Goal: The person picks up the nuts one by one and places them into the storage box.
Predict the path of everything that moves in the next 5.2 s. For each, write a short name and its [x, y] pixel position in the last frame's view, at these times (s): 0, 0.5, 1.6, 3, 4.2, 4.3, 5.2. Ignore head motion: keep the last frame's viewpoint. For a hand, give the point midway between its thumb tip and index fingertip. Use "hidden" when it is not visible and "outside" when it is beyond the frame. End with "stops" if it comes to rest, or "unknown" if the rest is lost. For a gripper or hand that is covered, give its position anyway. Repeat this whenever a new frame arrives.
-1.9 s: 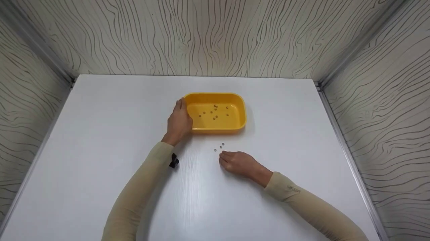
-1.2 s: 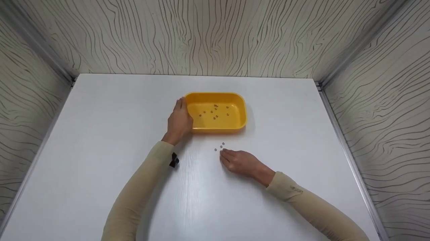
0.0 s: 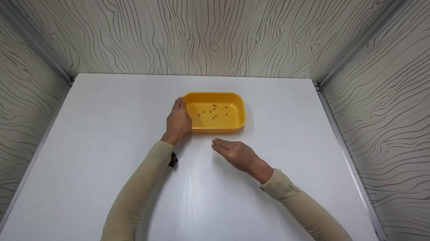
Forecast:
small metal nut: hidden hidden [210, 109] [206, 125] stops
right hand: [221, 154] [216, 143] [216, 112] [220, 112] [219, 134] [220, 137] [228, 150]

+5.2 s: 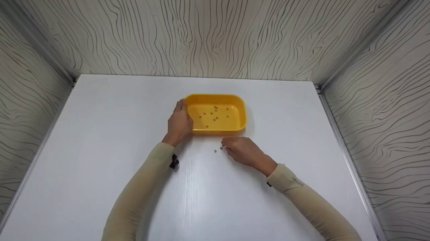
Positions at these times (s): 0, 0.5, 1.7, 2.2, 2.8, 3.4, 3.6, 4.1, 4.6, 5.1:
small metal nut: [223, 145] hidden hidden hidden hidden hidden hidden [212, 122] [209, 113] [207, 107]
right hand: [229, 152] [227, 153] [229, 153] [229, 152] [227, 151] [223, 146] [220, 142] [217, 128] [216, 116] [214, 111]

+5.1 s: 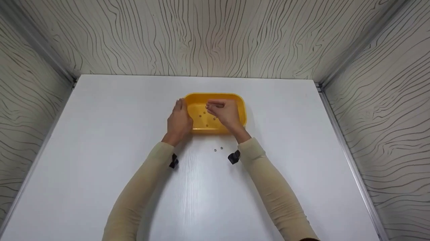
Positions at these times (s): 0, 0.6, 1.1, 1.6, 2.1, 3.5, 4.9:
small metal nut: [207, 106] [200, 119] stops
right hand: [214, 110] [212, 109] [218, 116] [223, 128] [222, 149] [226, 160] [227, 160]

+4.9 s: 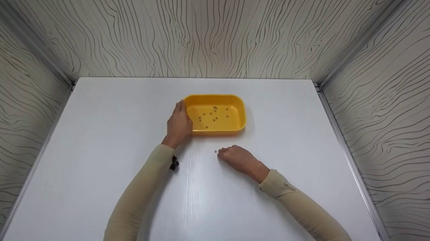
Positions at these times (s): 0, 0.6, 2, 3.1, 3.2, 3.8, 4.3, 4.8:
small metal nut: hidden hidden [212, 127] [208, 107] [208, 106] [210, 114] stops
right hand: [227, 161] [225, 161] [217, 134] [214, 111] [213, 111] [215, 109] [219, 111] [219, 124]

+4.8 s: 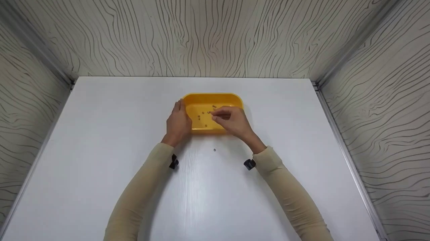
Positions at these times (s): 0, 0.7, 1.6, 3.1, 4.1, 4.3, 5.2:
small metal nut: [214, 150] [214, 150] hidden hidden [215, 154] [215, 150] [219, 125]
right hand: [218, 123] [218, 147] [218, 160] [222, 164] [223, 160] [223, 156] [224, 132]

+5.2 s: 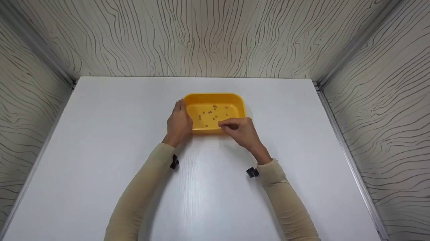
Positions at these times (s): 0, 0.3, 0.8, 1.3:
small metal nut: [220, 125] [222, 119] [226, 109] [225, 107]
right hand: [225, 132] [227, 125] [231, 114] [231, 111]

